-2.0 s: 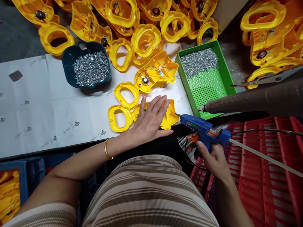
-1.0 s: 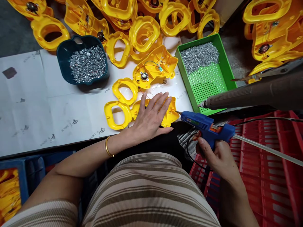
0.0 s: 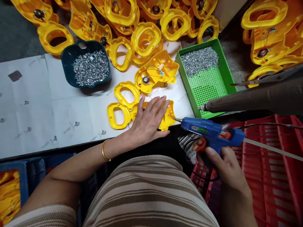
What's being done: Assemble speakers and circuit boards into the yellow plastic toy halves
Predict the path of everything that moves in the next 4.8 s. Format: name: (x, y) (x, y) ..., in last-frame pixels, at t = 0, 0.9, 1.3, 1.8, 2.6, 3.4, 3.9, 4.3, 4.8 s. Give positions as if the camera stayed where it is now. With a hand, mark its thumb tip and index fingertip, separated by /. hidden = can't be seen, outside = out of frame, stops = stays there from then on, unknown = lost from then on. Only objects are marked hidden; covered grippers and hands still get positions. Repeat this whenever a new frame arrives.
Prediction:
blue hot glue gun: (213, 134) (206, 121) (201, 113) (200, 111) (201, 110) (273, 157) (263, 129) (256, 106) (245, 77)
yellow toy half with speaker: (149, 76) (149, 76) (149, 76) (149, 76) (149, 76) (149, 76) (149, 76) (149, 76) (150, 91)
left hand: (167, 132)/(169, 104) (163, 104)/(178, 67) (164, 106)/(179, 70) (164, 106)/(178, 72) (165, 106)/(178, 72) (164, 109)/(177, 75) (157, 85)/(157, 74) (174, 76)/(176, 73) (172, 91)/(173, 91)
right hand: (204, 146)/(199, 152) (196, 125)/(189, 131) (191, 117)/(186, 119) (189, 117)/(185, 130) (190, 115)/(191, 129) (257, 159)/(243, 152) unknown

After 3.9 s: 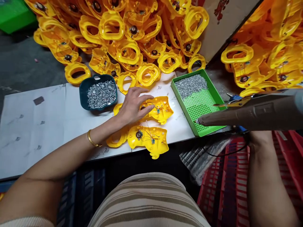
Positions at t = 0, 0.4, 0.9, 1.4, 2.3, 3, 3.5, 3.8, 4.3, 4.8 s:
blue hot glue gun: (254, 145) (241, 124) (227, 100) stops
yellow toy half with speaker: (148, 110) (148, 110) (148, 112) (146, 109) (147, 109) (145, 111) (141, 113) (143, 113) (141, 108) (141, 108)
left hand: (154, 106)/(154, 97) (169, 99)/(170, 96) (167, 112)/(168, 111) (166, 108)/(167, 109) (167, 105)/(165, 108) (163, 107)/(164, 108) (165, 107)/(165, 99) (164, 106)/(164, 98) (135, 95)/(137, 95) (149, 127)/(154, 122)

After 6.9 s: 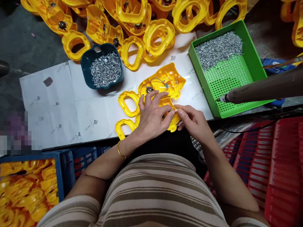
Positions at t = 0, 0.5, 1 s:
yellow toy half with speaker: (153, 119) (151, 123) (145, 129)
left hand: (173, 111)/(171, 114) (167, 117)/(167, 120) (165, 120)/(162, 115)
right hand: (175, 110)/(170, 107) (168, 115)/(162, 112) (166, 117)/(159, 114)

